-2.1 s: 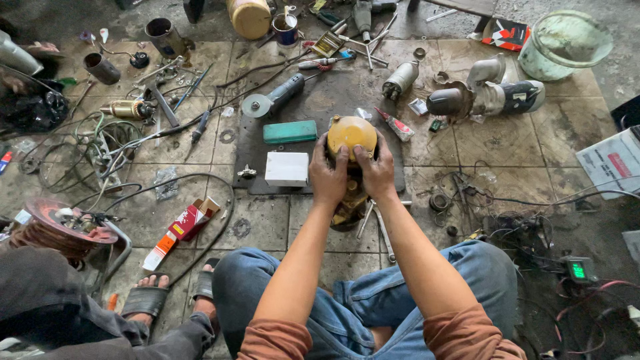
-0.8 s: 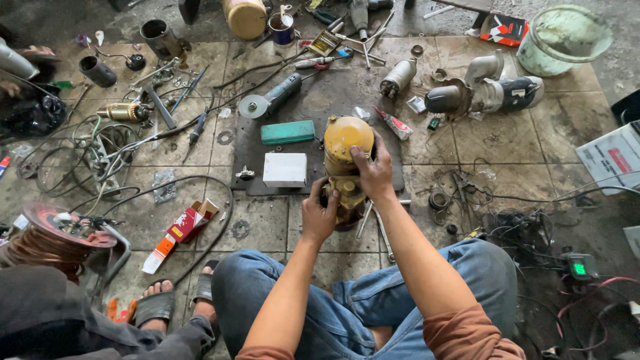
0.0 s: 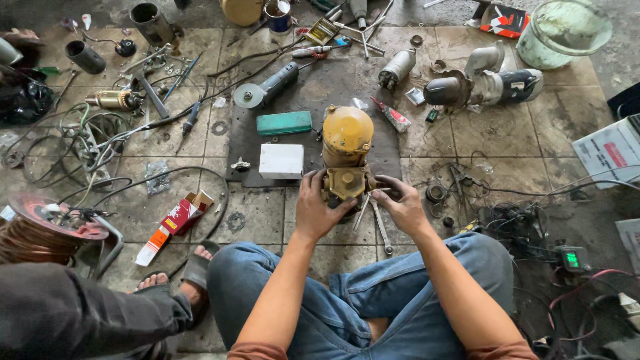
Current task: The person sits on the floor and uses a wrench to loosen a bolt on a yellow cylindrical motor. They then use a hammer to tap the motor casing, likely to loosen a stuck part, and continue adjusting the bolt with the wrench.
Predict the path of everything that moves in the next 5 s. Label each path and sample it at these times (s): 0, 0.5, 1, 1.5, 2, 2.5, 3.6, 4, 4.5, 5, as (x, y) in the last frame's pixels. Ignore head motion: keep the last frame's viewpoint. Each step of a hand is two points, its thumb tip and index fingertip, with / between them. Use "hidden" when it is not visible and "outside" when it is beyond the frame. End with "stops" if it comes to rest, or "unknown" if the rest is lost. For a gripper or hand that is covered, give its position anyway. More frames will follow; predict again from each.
combination wrench: (381, 226) (381, 226) (381, 226) (381, 226) (381, 226) (377, 209) (379, 221) (375, 222) (373, 222) (381, 218)
right hand: (374, 194)/(377, 177) (371, 190)/(374, 175) (378, 182)/(378, 186) (377, 173)/(373, 188) (379, 221)/(387, 218) (378, 203)/(371, 203) (377, 206)/(379, 189) (372, 214)/(370, 196) (369, 212)/(373, 195) (376, 199)/(380, 185)

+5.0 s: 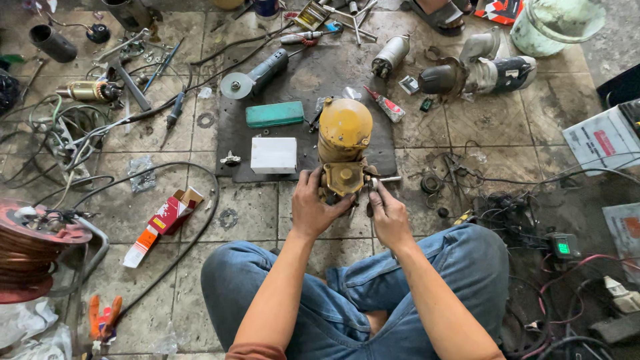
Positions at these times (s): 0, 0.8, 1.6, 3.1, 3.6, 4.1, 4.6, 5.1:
combination wrench: (383, 216) (385, 220) (372, 199) (372, 203) (374, 211) (373, 207) (371, 204) (371, 202)
left hand: (353, 195)/(324, 166) (352, 194)/(324, 166) (352, 195)/(325, 170) (372, 177)/(331, 162) (374, 176)/(332, 162) (374, 170)/(334, 162) (375, 180)/(335, 163) (376, 181)/(337, 162)
right hand: (373, 193)/(376, 178) (368, 186)/(366, 176) (365, 193)/(370, 175) (367, 199)/(365, 184) (366, 213)/(387, 189) (388, 242)/(425, 216) (365, 211)/(373, 194) (349, 189)/(356, 181)

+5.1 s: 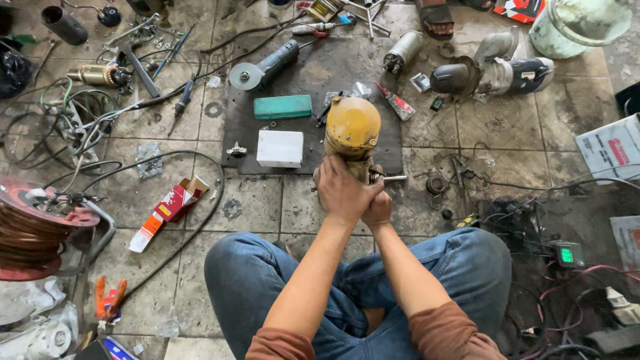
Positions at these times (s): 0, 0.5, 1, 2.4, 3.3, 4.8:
combination wrench: (374, 200) (374, 198) (385, 223) (379, 216) (381, 225) (372, 199)
right hand: (353, 186)/(360, 179) (367, 190)/(373, 182) (372, 194)/(374, 195) (371, 200)/(372, 194) (371, 199)/(376, 199) (368, 200)/(366, 197)

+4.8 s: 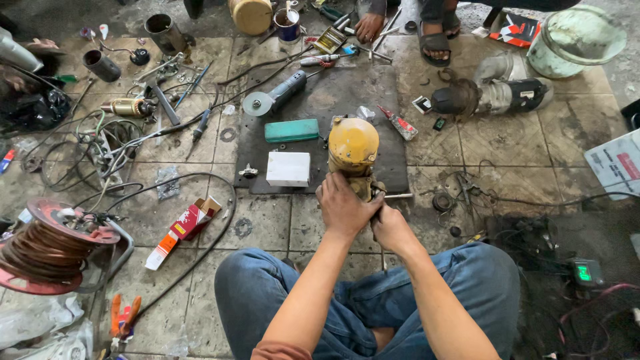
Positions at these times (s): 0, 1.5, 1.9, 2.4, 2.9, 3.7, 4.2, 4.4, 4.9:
combination wrench: (379, 216) (393, 240) (398, 239) (383, 208) (395, 240) (389, 209) (394, 222) (395, 239) (382, 207)
right hand: (375, 217)/(373, 215) (377, 210)/(377, 212) (382, 212)/(377, 215) (375, 208)/(376, 194) (382, 213)/(384, 216) (380, 218)/(382, 207) (386, 209)/(388, 200) (383, 209)/(387, 211) (373, 205)/(374, 202)

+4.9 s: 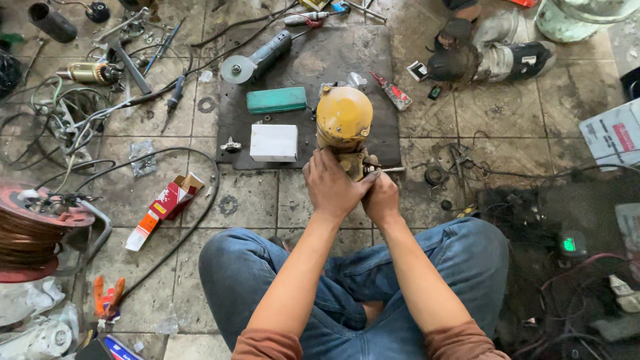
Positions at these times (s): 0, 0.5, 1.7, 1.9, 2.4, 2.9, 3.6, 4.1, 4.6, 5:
combination wrench: (373, 182) (401, 179) (381, 199) stops
left hand: (377, 173)/(333, 154) (363, 166)/(333, 153) (359, 166)/(330, 154) stops
right hand: (363, 180)/(365, 177) (395, 178)/(390, 176) (370, 173)/(367, 166) (370, 170)/(366, 164) (372, 167)/(369, 164) (371, 173)/(366, 166) (374, 169)/(369, 169) stops

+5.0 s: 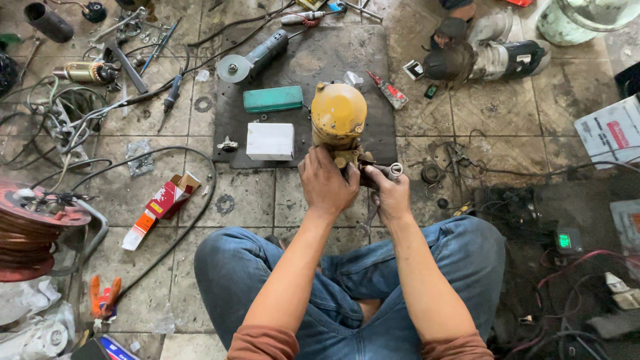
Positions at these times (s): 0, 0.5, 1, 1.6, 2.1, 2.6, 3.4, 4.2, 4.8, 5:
combination wrench: (381, 197) (375, 198) (377, 193) (388, 190) (388, 194) (374, 175) (400, 151) (403, 172) stops
Y-shaped socket wrench: hidden hidden hidden (375, 157) (375, 157) (375, 157) (375, 157) (375, 168) (446, 111) (499, 48)
left hand: (352, 164)/(326, 151) (352, 165)/(327, 150) (353, 165)/(328, 152) (353, 165)/(329, 152) (352, 166)/(327, 154) (350, 167)/(326, 155) (345, 171)/(322, 159) (345, 169)/(322, 160) (354, 159)/(323, 145) (358, 156)/(319, 137)
right hand: (370, 170)/(368, 168) (375, 164)/(368, 169) (371, 161)/(371, 169) (388, 158)/(385, 164) (385, 160)/(381, 157) (363, 146)/(364, 154) (383, 140)/(400, 135) (352, 161)/(367, 153) (435, 93)/(444, 81) (463, 61)/(463, 36)

